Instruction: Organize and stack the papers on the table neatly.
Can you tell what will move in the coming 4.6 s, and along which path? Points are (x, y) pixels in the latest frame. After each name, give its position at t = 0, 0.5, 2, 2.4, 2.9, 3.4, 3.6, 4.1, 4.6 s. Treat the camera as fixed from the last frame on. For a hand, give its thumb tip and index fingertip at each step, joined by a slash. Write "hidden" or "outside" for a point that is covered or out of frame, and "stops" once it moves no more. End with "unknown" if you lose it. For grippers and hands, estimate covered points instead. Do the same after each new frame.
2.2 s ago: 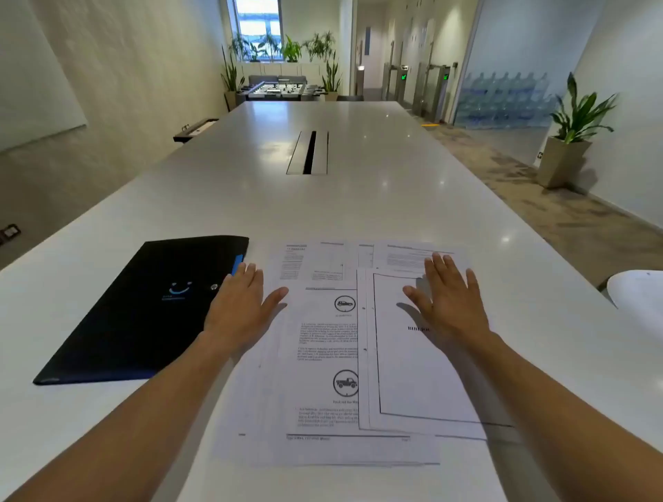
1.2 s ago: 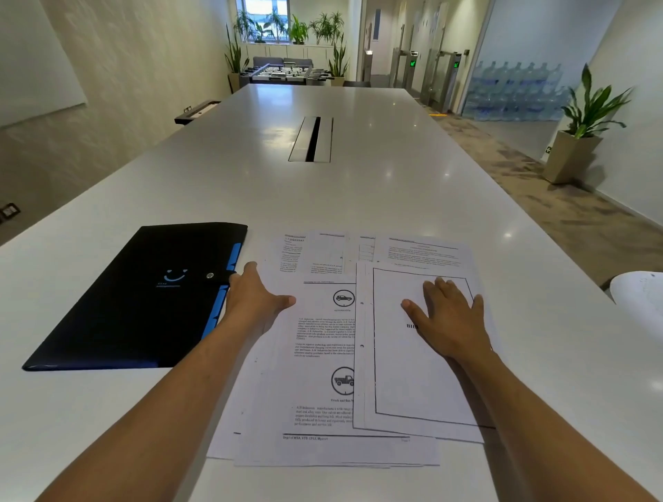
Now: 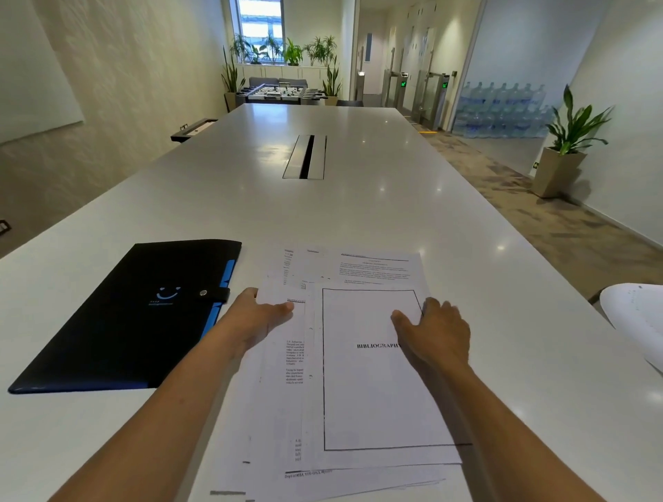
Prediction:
stack of white printed papers: (340, 367) (344, 366) (352, 189) (349, 229) (351, 229) (351, 232) (349, 233) (357, 234) (343, 215)
left hand: (295, 307)/(274, 295) (325, 321)/(299, 295) (318, 193)/(278, 153) (313, 217)/(283, 188) (312, 212)/(287, 195) (308, 229)/(303, 214) (304, 236)/(302, 218) (321, 263)/(314, 245) (312, 244)/(303, 237)
right hand: (395, 312)/(427, 309) (365, 308)/(396, 288) (394, 200)/(416, 162) (384, 224)/(391, 206) (389, 237)/(403, 209) (390, 252)/(402, 227) (387, 257)/(399, 232) (386, 277)/(394, 251) (394, 268)/(421, 267)

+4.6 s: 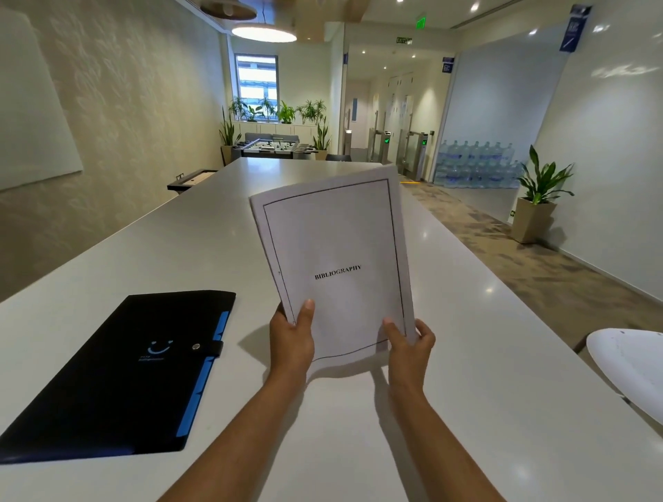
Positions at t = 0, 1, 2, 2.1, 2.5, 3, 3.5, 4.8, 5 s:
stack of white printed papers: (338, 269) (346, 314) (344, 318) (343, 316) (345, 317) (343, 317) (346, 314) (317, 288) (330, 295)
left hand: (309, 297)/(300, 290) (284, 288)/(271, 268) (280, 293)/(268, 245) (278, 290)/(280, 256) (264, 286)/(269, 260) (260, 284)/(260, 258) (273, 337)/(266, 318) (279, 280)/(274, 268) (290, 289)/(283, 275)
right hand: (387, 320)/(412, 318) (415, 304)/(412, 294) (417, 302)/(429, 268) (417, 298)/(433, 268) (429, 288)/(446, 259) (432, 286)/(444, 262) (418, 331)/(417, 322) (368, 311)/(386, 283) (370, 305)/(381, 284)

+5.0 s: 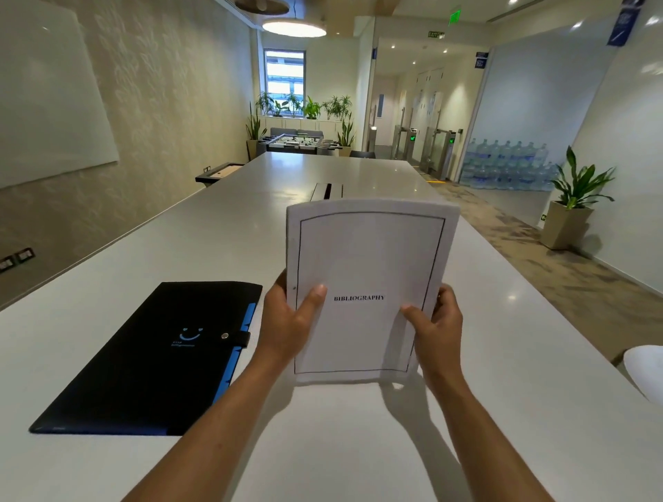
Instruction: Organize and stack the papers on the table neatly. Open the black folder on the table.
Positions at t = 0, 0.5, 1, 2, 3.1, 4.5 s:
stack of white printed papers: (362, 294) (360, 310) (348, 362) stops
left hand: (323, 285)/(316, 271) (319, 308)/(304, 289) (306, 353)/(297, 323) (204, 345)/(200, 328) (230, 356)/(228, 330) (217, 320)/(219, 308)
right hand: (403, 306)/(415, 286) (403, 335)/(412, 312) (393, 372)/(404, 348) (217, 346)/(227, 329) (257, 333)/(256, 323) (268, 329)/(262, 311)

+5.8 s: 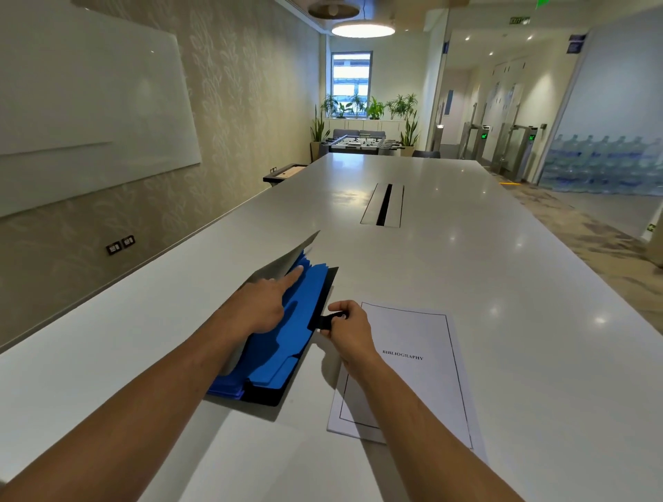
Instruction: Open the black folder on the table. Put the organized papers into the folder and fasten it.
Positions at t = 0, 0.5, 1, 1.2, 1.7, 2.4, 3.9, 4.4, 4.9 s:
stack of white printed papers: (408, 363) (408, 363) (401, 366) (401, 365) (399, 364) (400, 363) (377, 336) (359, 341) (356, 338)
black folder with blue dividers: (259, 321) (256, 327) (262, 335) (263, 335) (263, 334) (265, 334) (263, 337) (273, 338) (277, 341)
left hand: (271, 301)/(301, 261) (299, 329)/(295, 339) (353, 364)/(307, 353) (352, 367)/(307, 346) (350, 366)/(308, 342) (348, 367)/(308, 343) (307, 334)/(307, 339) (323, 342)/(320, 346) (332, 334)/(330, 333)
right hand: (338, 325)/(329, 308) (396, 327)/(400, 318) (436, 358)/(461, 358) (433, 354)/(461, 360) (434, 357)/(460, 346) (424, 333)/(454, 334) (421, 338)/(418, 316) (392, 340)/(390, 319) (373, 337)/(384, 314)

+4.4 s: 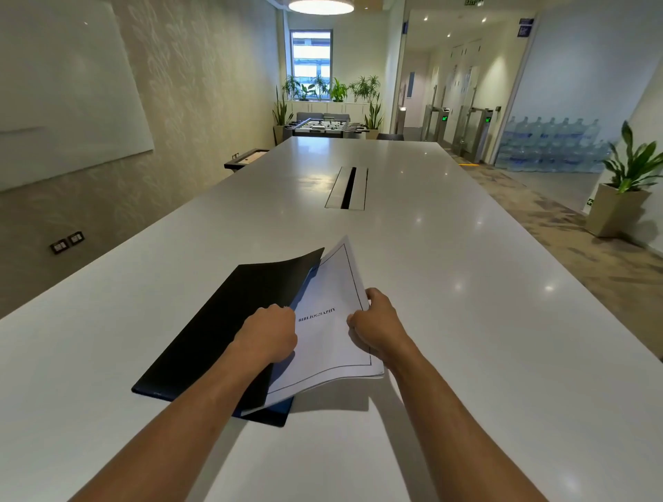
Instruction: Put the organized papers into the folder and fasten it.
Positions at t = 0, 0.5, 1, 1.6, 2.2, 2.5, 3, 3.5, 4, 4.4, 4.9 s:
stack of white printed papers: (321, 323) (319, 320) (301, 389) (310, 392) hidden hidden hidden hidden hidden hidden hidden
black folder with blue dividers: (234, 327) (238, 330) (254, 334) (258, 338) (269, 342) (269, 342) (268, 341) (268, 342) (275, 342) (294, 311) (311, 251)
left hand: (286, 327)/(283, 332) (295, 318)/(293, 318) (313, 311)/(311, 312) (318, 317)/(325, 290) (320, 338)/(313, 324) (315, 334)/(319, 321) (321, 335)/(321, 326) (308, 325)/(311, 321) (258, 320)/(228, 304) (259, 295)/(246, 280) (276, 262)/(271, 249)
right hand: (353, 319)/(352, 299) (336, 318)/(346, 294) (284, 332)/(290, 328) (319, 324)/(327, 311) (324, 336)/(323, 322) (322, 337)/(318, 325) (319, 339)/(320, 327) (316, 341)/(330, 329) (321, 337)/(337, 351) (325, 329)/(348, 302) (335, 269)/(355, 246)

